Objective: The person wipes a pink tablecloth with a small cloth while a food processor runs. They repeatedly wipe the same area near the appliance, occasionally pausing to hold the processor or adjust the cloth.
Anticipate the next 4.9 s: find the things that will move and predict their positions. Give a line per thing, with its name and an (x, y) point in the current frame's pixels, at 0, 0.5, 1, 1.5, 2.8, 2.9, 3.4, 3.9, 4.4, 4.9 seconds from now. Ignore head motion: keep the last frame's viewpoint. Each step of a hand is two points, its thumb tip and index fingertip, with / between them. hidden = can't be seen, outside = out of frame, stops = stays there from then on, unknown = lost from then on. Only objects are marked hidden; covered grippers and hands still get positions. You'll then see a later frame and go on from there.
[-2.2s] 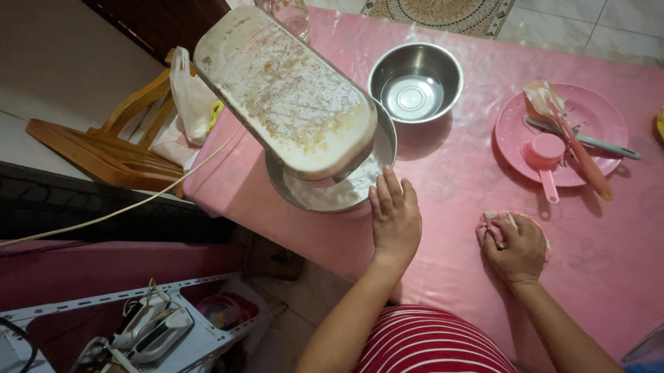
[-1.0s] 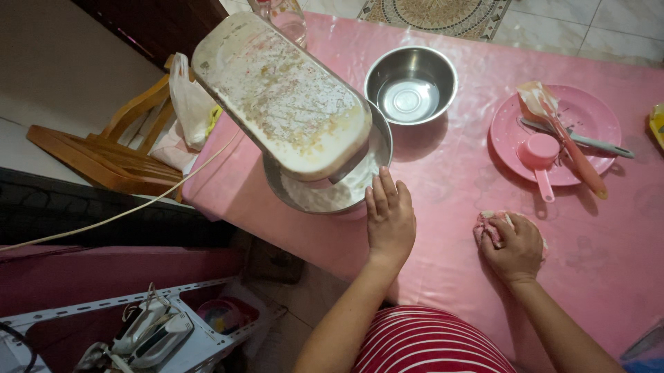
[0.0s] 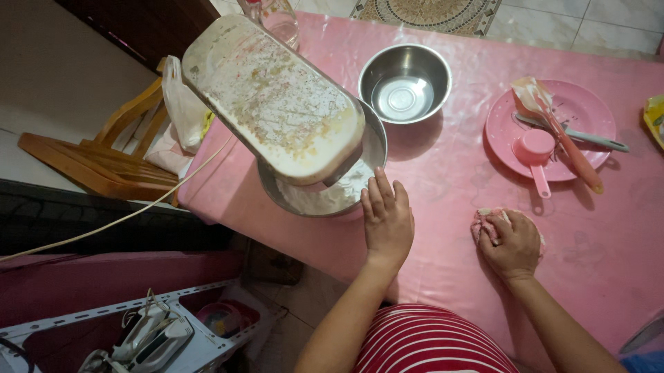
small pink and white cloth: (501, 228) (501, 229) (502, 228) (502, 228) (496, 230) (484, 240) (468, 284) (461, 272) (433, 240) (419, 168)
left hand: (403, 204)/(395, 183) (401, 203)/(395, 183) (404, 205)/(396, 184) (399, 204)/(396, 185) (442, 289)/(436, 279) (439, 293)/(437, 287) (455, 295)/(454, 272) (446, 273)/(438, 276) (441, 267)/(421, 266) (413, 236)/(393, 205)
right hand: (483, 225)/(487, 219) (487, 230)/(489, 217) (485, 228)/(489, 216) (489, 231)/(490, 217) (477, 234)/(483, 223) (466, 247)/(473, 234) (474, 295)/(458, 279) (451, 284)/(447, 278) (424, 248)/(419, 231) (410, 169)/(413, 159)

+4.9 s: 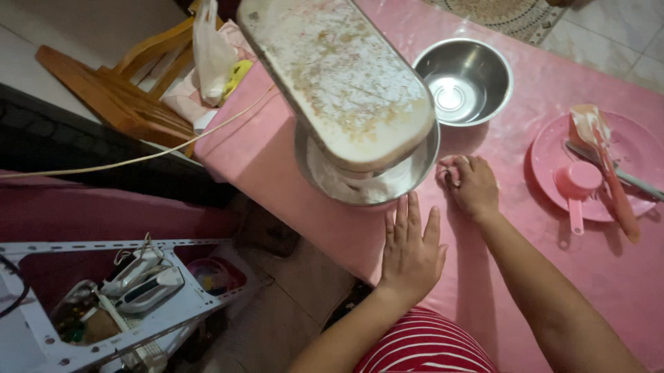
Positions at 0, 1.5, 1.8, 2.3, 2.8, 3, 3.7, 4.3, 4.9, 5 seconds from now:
small pink and white cloth: (456, 173) (507, 232) stops
left hand: (447, 244)/(435, 208) (434, 215)/(422, 182) (433, 212)/(422, 181) (431, 207)/(421, 181) (430, 209)/(421, 181) (430, 208)/(421, 181) (430, 208)/(421, 181) (426, 207)/(422, 181) stops
right hand: (447, 173)/(453, 163) (494, 233)/(509, 220) stops

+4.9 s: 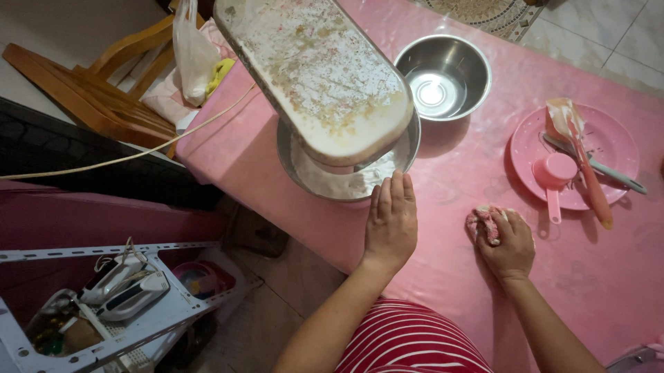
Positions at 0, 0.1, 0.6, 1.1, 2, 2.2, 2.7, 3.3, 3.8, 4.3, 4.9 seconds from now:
small pink and white cloth: (490, 225) (489, 224) (489, 224) (490, 224) (490, 224) (490, 224) (491, 224) (492, 225) (498, 226) (503, 235) (536, 289)
left hand: (408, 203)/(405, 177) (409, 202)/(405, 176) (413, 202)/(405, 177) (414, 201)/(404, 176) (414, 201)/(406, 176) (413, 201)/(405, 176) (413, 202)/(406, 176) (414, 202)/(406, 176) (415, 206)/(406, 177) (426, 223)/(416, 183) (444, 309)/(437, 266)
right hand: (477, 227)/(491, 213) (479, 228)/(492, 214) (480, 228)/(492, 213) (478, 229)/(493, 214) (480, 228)/(493, 213) (479, 227)/(492, 213) (479, 227)/(492, 212) (482, 227)/(494, 213) (494, 224)/(500, 211) (490, 240)/(507, 220) (524, 292)/(540, 273)

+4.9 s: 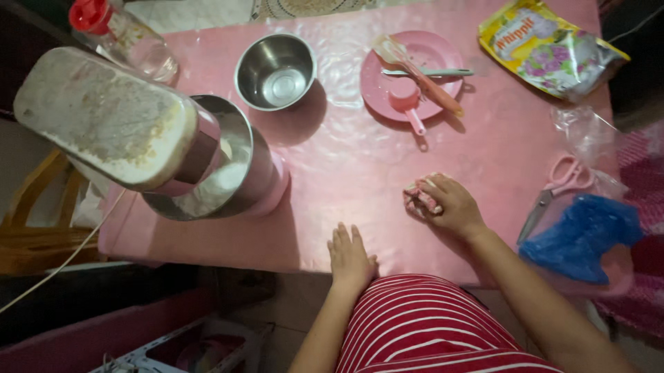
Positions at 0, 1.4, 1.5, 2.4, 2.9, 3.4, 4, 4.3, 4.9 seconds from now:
small pink and white cloth: (424, 200) (412, 230) (408, 231) (396, 232) (386, 203) (376, 187) stops
left hand: (375, 259)/(353, 226) (387, 229)/(380, 233) (392, 233)/(380, 235) (359, 243)/(346, 222) (346, 242)/(334, 218) (339, 251)/(326, 213) (338, 258)/(325, 216) stops
right hand: (420, 208)/(418, 185) (397, 244)/(392, 227) (398, 245)/(390, 227) (389, 238)/(387, 222) (383, 207)/(376, 191) (375, 194)/(373, 174) (376, 195)/(374, 174) (374, 194)/(372, 173) (373, 192)/(369, 173)

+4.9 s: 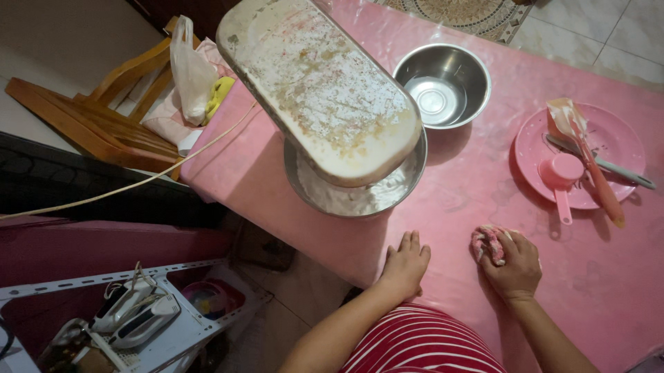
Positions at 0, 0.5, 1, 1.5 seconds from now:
left hand: (418, 295)/(424, 246) (418, 295)/(425, 248) (422, 295)/(427, 259) (429, 300)/(427, 261)

